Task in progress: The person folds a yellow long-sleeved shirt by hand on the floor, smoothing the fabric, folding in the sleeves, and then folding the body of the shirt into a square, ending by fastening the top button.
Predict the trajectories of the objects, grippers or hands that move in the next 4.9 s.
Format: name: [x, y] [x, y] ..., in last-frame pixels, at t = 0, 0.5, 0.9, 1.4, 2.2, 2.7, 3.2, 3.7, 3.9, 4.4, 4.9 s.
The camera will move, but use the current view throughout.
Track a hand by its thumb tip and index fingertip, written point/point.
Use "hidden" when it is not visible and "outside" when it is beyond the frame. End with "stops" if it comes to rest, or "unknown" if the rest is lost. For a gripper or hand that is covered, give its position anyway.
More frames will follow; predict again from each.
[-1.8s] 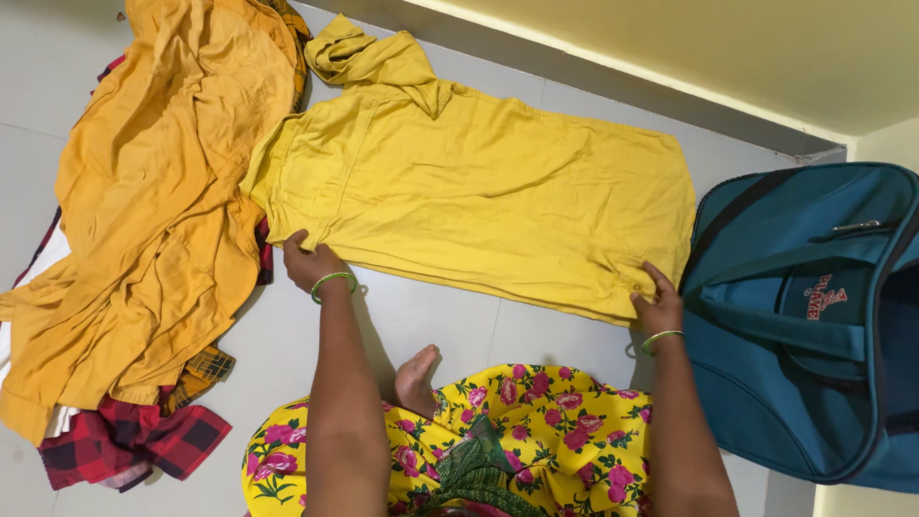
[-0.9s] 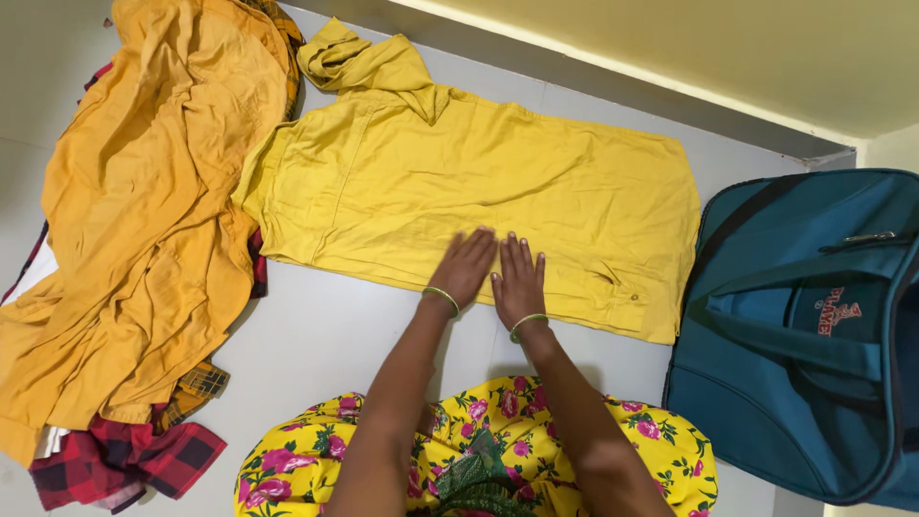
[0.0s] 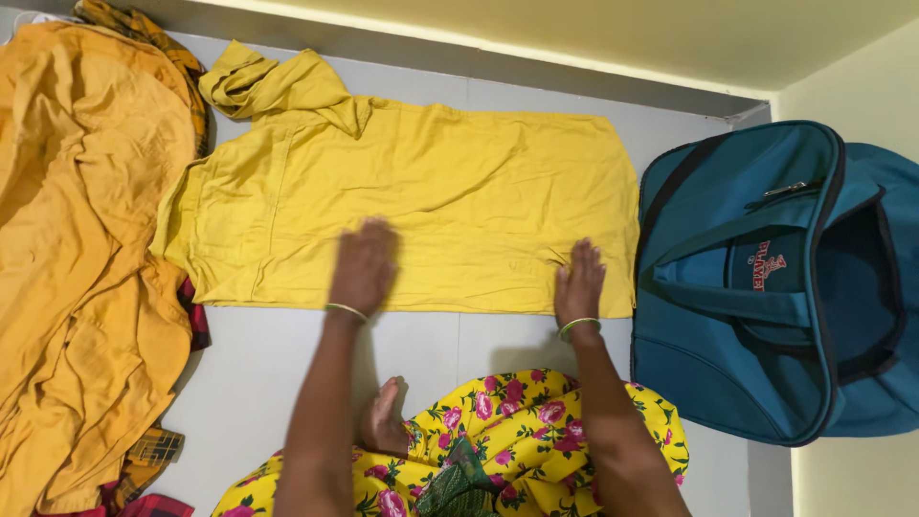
yellow long-sleeved shirt: [414, 210] [411, 210] [417, 220] [419, 251] [421, 248] [420, 241] [423, 244] [423, 238] [424, 238] [415, 246] [409, 242]
left hand: [396, 264]/[390, 227] [348, 263]/[319, 227] [346, 274]/[326, 239] [338, 305]/[320, 270] [307, 237]/[315, 210] [230, 195]/[199, 180] [264, 198]/[247, 192] [240, 196]/[232, 206] [225, 201]/[208, 204] [283, 162]/[274, 165] [301, 158]/[274, 123]
right hand: [559, 268]/[579, 240] [564, 278]/[586, 250] [538, 282]/[551, 246] [547, 319]/[559, 288] [539, 256]/[549, 223] [550, 247]/[562, 218] unknown

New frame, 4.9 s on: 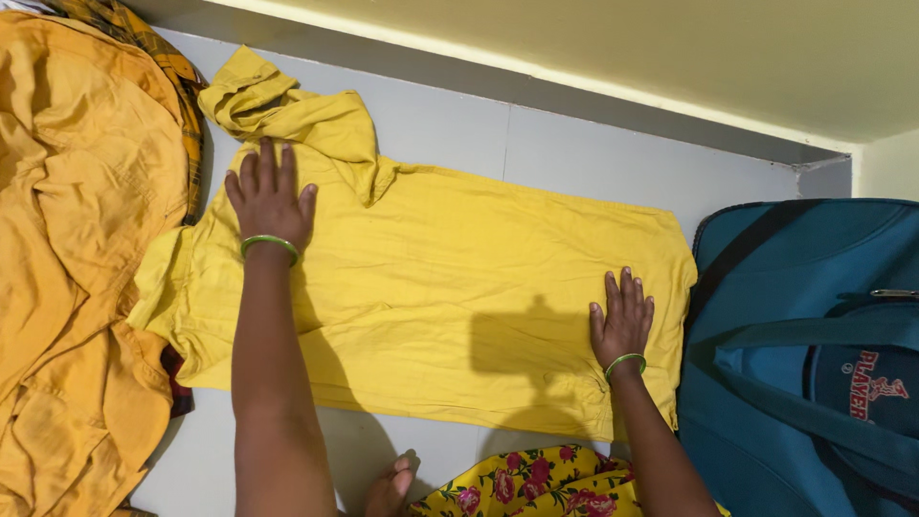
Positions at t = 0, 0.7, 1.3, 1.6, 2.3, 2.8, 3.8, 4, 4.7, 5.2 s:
left hand: [314, 187]/[284, 143] [448, 276]/[438, 232] [290, 217]/[254, 173] [286, 226]/[248, 183] [287, 223]/[248, 179] [286, 224]/[248, 184] [298, 225]/[267, 186] [421, 242]/[417, 213] [353, 193]/[343, 192] [308, 243]/[283, 198]
right hand: [594, 304]/[610, 274] [462, 315]/[459, 276] [621, 254]/[642, 224] [616, 246]/[637, 216] [635, 241]/[654, 209] [636, 243]/[660, 213] [642, 253]/[667, 228] [537, 236]/[546, 202] [574, 239]/[591, 211] [574, 264]/[592, 228]

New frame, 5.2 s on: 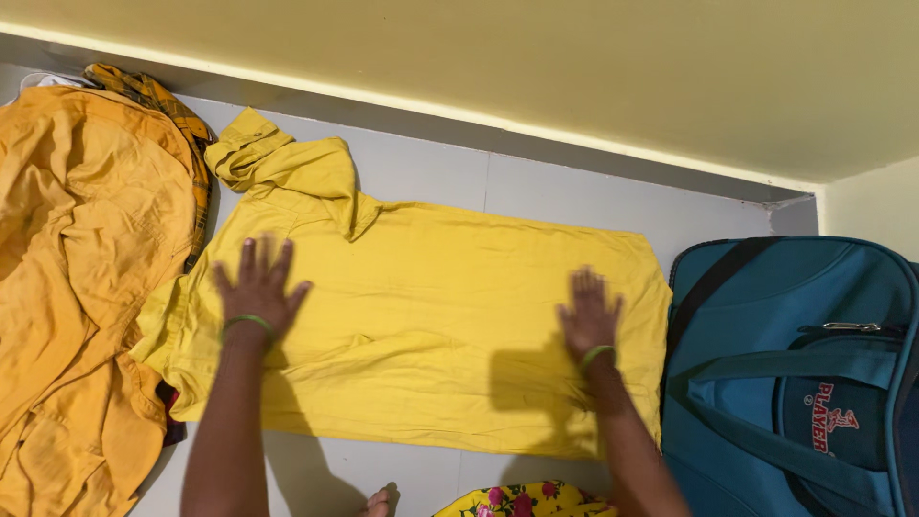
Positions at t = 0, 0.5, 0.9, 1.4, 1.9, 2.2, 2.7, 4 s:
yellow long-sleeved shirt: [419, 322] [420, 326] [424, 322] [424, 324] [422, 314] [427, 313] [413, 334] [435, 364]
left hand: [306, 283]/[286, 242] [376, 277]/[344, 242] [315, 260]/[289, 223] [291, 226]/[277, 215] [264, 164]/[259, 142] [240, 120]/[230, 112] [110, 148]/[77, 111] [263, 243]/[205, 232]
right hand: [560, 305]/[577, 270] [541, 302]/[558, 268] [592, 295]/[610, 262] [624, 286]/[640, 266] [611, 244]/[612, 228] [622, 251]/[624, 244] [630, 289]/[628, 280] [623, 368]/[622, 355]

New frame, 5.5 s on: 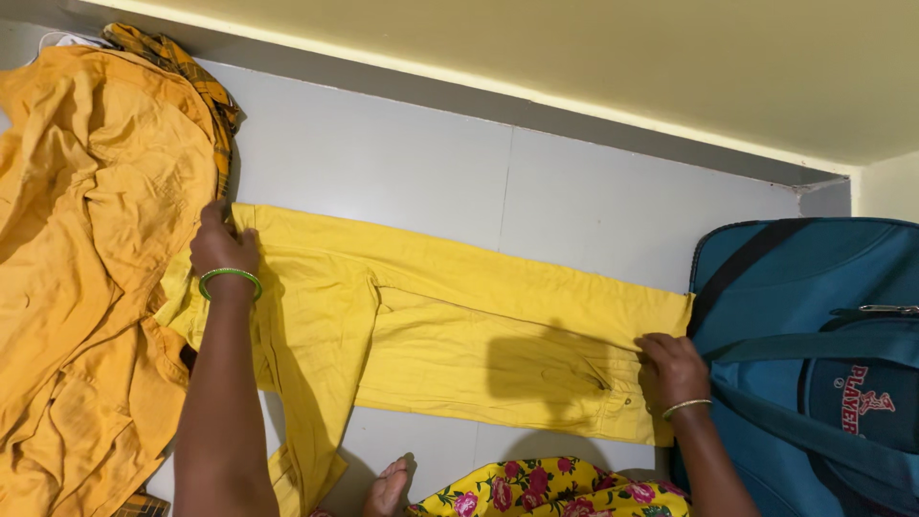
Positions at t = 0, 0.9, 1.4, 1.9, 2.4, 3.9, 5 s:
yellow long-sleeved shirt: [445, 326] [441, 329] [441, 320] [440, 317] [440, 315] [441, 313] [422, 313]
left hand: [251, 231]/[221, 206] [409, 257]/[414, 248] [348, 255]/[339, 213] [325, 245]/[299, 202] [378, 251]/[345, 210] [315, 235]/[278, 202] [391, 269]/[370, 228]
right hand: [651, 363]/[640, 341] [566, 313]/[554, 298] [595, 301]/[605, 268] [618, 283]/[634, 254] [588, 272]/[609, 240] [575, 282]/[589, 248] [538, 297]/[555, 260]

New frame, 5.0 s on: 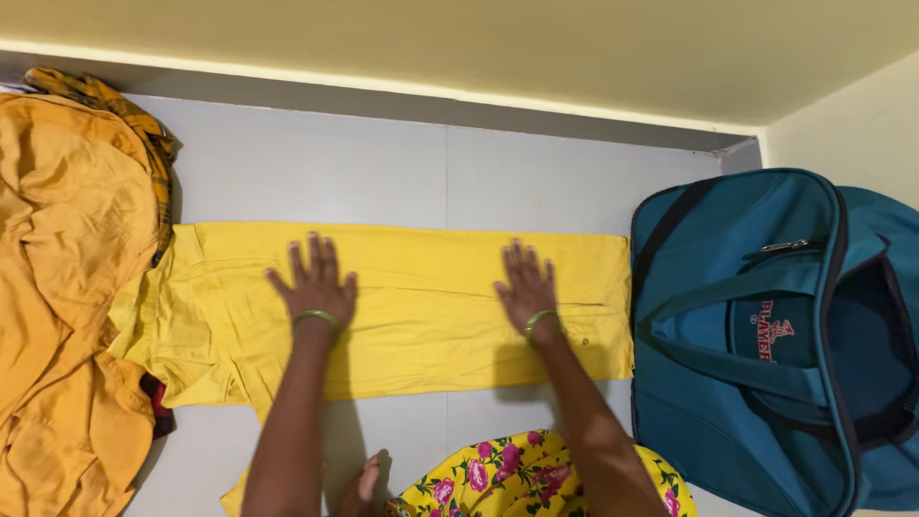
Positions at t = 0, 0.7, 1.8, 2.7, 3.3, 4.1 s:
yellow long-sleeved shirt: [388, 312] [390, 303] [394, 298] [396, 296] [397, 298] [423, 304]
left hand: [352, 274]/[327, 238] [337, 267]/[298, 231] [338, 262]/[299, 229] [340, 260]/[301, 227] [340, 260]/[301, 227] [398, 275]/[376, 239]
right hand: [496, 282]/[508, 245] [610, 246]/[617, 225] [621, 233]/[627, 223] [649, 229]/[651, 221] [552, 251]/[560, 225] [504, 254]/[522, 216]

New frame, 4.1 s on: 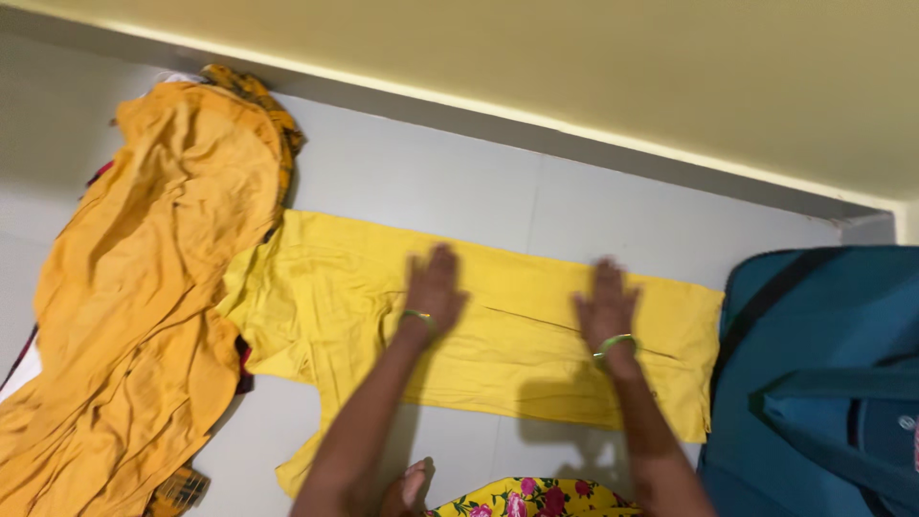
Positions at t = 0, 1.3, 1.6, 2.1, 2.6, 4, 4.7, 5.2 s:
yellow long-sleeved shirt: [484, 327] [479, 322] [480, 324] [479, 326] [467, 323] [472, 324] [469, 370] [470, 391]
left hand: [466, 294]/[452, 254] [346, 250]/[320, 214] [351, 280]/[327, 245] [363, 311]/[342, 270] [359, 337]/[336, 297] [366, 395]/[310, 362] [354, 438]/[354, 375] [433, 478]/[410, 414]
right hand: [575, 295]/[603, 260] [656, 315]/[688, 288] [660, 313]/[687, 288] [624, 353]/[641, 321] [539, 421]/[546, 374] [542, 482]/[542, 452] [412, 472]/[425, 439] outside/[462, 477]

